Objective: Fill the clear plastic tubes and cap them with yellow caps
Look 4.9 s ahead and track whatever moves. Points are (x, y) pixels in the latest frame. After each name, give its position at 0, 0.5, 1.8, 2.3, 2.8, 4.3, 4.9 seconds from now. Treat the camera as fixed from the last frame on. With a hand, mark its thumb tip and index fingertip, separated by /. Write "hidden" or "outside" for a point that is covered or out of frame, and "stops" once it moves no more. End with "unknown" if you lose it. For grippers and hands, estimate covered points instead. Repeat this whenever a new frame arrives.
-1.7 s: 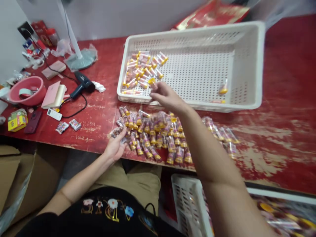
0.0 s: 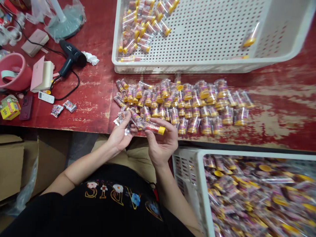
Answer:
bunch of printed plastic label sleeves: (123, 120) (121, 119) (125, 123) (128, 126) (127, 124) (114, 116) (121, 120)
clear tube with yellow cap: (154, 128) (150, 131) (142, 128) (145, 128) (143, 125) hidden hidden
clear tube with yellow cap: hidden hidden hidden hidden hidden (139, 114) (147, 129)
left hand: (133, 112)/(133, 115) (133, 112)/(131, 114) (142, 122)/(136, 124) (148, 128)/(139, 129) (147, 126)/(137, 127) (124, 106)/(120, 110) (129, 111)/(129, 112)
right hand: (146, 130)/(155, 122) (149, 138)/(157, 127) (145, 138)/(148, 129) (148, 135)/(153, 131) (146, 133)/(150, 126) (129, 108)/(131, 116) (140, 132)/(146, 124)

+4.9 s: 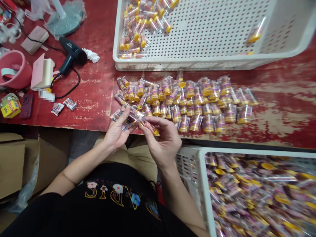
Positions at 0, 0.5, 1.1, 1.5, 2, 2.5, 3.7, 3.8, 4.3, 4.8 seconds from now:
bunch of printed plastic label sleeves: (122, 118) (124, 117) (124, 117) (127, 118) (128, 123) (131, 126) (107, 108) (106, 108) (119, 113) (124, 121)
clear tube with yellow cap: hidden hidden hidden hidden hidden hidden hidden (139, 33) (144, 111) (162, 131)
left hand: (131, 108)/(131, 110) (141, 114)/(136, 110) (144, 115)/(134, 110) (148, 120)/(140, 110) (150, 131)/(142, 108) (153, 133)/(142, 108) (117, 104)/(115, 105) (116, 102)/(114, 104) (128, 104)/(125, 105) (132, 108)/(130, 113)
right hand: (142, 129)/(148, 121) (146, 131)/(158, 112) (144, 134)/(154, 116) (140, 137)/(158, 123) (150, 135)/(158, 128) (153, 134)/(158, 131) (140, 34)/(142, 33) (137, 38)/(139, 32) (131, 110)/(133, 112) (189, 124)/(165, 122)

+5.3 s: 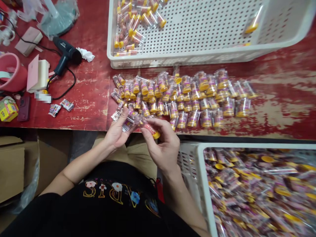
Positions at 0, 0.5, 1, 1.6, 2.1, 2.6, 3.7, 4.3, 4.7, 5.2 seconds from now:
bunch of printed plastic label sleeves: (122, 119) (122, 117) (130, 122) (138, 122) (125, 118) (108, 104) (122, 118) (126, 119) (130, 121) (133, 121)
clear tube with yellow cap: (150, 128) (149, 126) (149, 125) (158, 121) hidden hidden hidden hidden hidden hidden
clear tube with yellow cap: (160, 19) (160, 19) (160, 19) (160, 19) (160, 19) (160, 19) (157, 125) (143, 125) (147, 125) (163, 113)
left hand: (131, 107)/(132, 110) (138, 113)/(132, 111) (151, 129)/(141, 109) (154, 121)/(145, 109) (137, 113)/(136, 112) (119, 97)/(115, 100) (133, 107)/(133, 109) (143, 116)/(138, 106) (150, 120)/(142, 105) (145, 110)/(144, 105)
right hand: (141, 131)/(144, 122) (149, 139)/(158, 122) (154, 132)/(157, 125) (168, 128)/(170, 123) (199, 48)/(197, 41) unknown

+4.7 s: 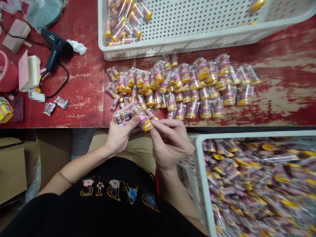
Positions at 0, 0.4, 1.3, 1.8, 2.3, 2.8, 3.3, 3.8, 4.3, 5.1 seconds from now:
bunch of printed plastic label sleeves: (123, 117) (127, 117) (100, 101) (119, 111) (123, 114) (127, 117) (129, 119) (128, 117) (131, 119) (141, 106)
clear tube with yellow cap: (143, 120) (161, 105) hidden hidden hidden hidden hidden hidden hidden hidden
clear tube with yellow cap: hidden hidden (138, 35) (154, 107) (148, 125) (159, 128) (158, 127) (153, 126) (166, 124) (169, 109)
left hand: (143, 115)/(135, 99) (138, 104)/(138, 99) (109, 89)/(107, 95) (121, 97)/(123, 99) (125, 97)/(129, 95) (128, 102)/(132, 106) (140, 106)/(137, 106) (139, 108)/(136, 104) (139, 107)/(140, 107) (156, 110)/(149, 103)
right hand: (149, 127)/(154, 119) (171, 109)/(174, 102) (134, 56)/(136, 56) (142, 113)/(144, 101) (142, 129)/(146, 120) (152, 131)/(159, 120) (152, 131)/(159, 121) (155, 137)/(160, 123) (173, 133)/(176, 121) (190, 114)/(171, 116)

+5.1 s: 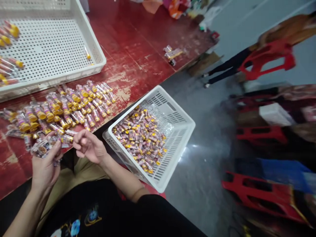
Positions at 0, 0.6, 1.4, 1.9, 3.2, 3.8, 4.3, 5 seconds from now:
bunch of printed plastic label sleeves: (45, 146) (40, 150) (40, 158) (47, 163) (48, 156) (14, 166) outside (15, 170)
clear tube with yellow cap: (69, 137) (73, 140) (66, 158) (65, 153) (64, 147) hidden hidden hidden
clear tube with yellow cap: (16, 63) (16, 63) (16, 63) (16, 63) (16, 63) (16, 63) (26, 92) (46, 151)
left hand: (61, 142)/(54, 140) (57, 139)/(52, 143) (47, 150)/(54, 144) (51, 152)/(51, 138) (55, 144)/(53, 132) (18, 152)/(21, 147) outside/(1, 144) (22, 151)/(25, 157)
right hand: (81, 134)/(76, 139) (79, 141)/(77, 135) (79, 158)/(69, 148) (75, 153)/(69, 150) (75, 149)/(69, 145) (36, 79)/(31, 75) (13, 81)/(20, 83) (29, 156)/(43, 152)

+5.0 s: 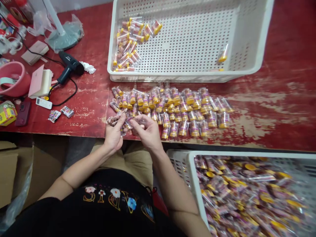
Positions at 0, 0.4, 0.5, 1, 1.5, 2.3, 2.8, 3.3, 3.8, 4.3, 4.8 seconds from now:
bunch of printed plastic label sleeves: (117, 122) (116, 125) (118, 125) (124, 123) (124, 122) (131, 129) (140, 121) (113, 120) (107, 110) (113, 118) (123, 123)
clear tube with yellow cap: (140, 124) (147, 130) (146, 135) (152, 136) (145, 130) (147, 130) (157, 122) hidden hidden hidden hidden
clear tube with yellow cap: hidden hidden hidden hidden hidden hidden hidden hidden (136, 85) (146, 118) (164, 128)
left hand: (130, 113)/(124, 118) (125, 109)/(125, 114) (126, 109)/(126, 115) (142, 121)/(133, 121) (143, 123)/(135, 117) (152, 134)/(144, 113) (158, 122)/(150, 111) (121, 111)/(122, 111) (109, 96)/(112, 101) (125, 107)/(119, 117) (138, 115)/(129, 122)
right hand: (131, 119)/(133, 123) (141, 133)/(148, 120) (140, 136)/(149, 126) (149, 139)/(154, 125) (149, 140)/(156, 121) (152, 135)/(156, 132) (167, 122)/(168, 120) (158, 57)/(155, 55) (125, 87)/(127, 85) (140, 110)/(137, 116) (162, 132)/(162, 122)

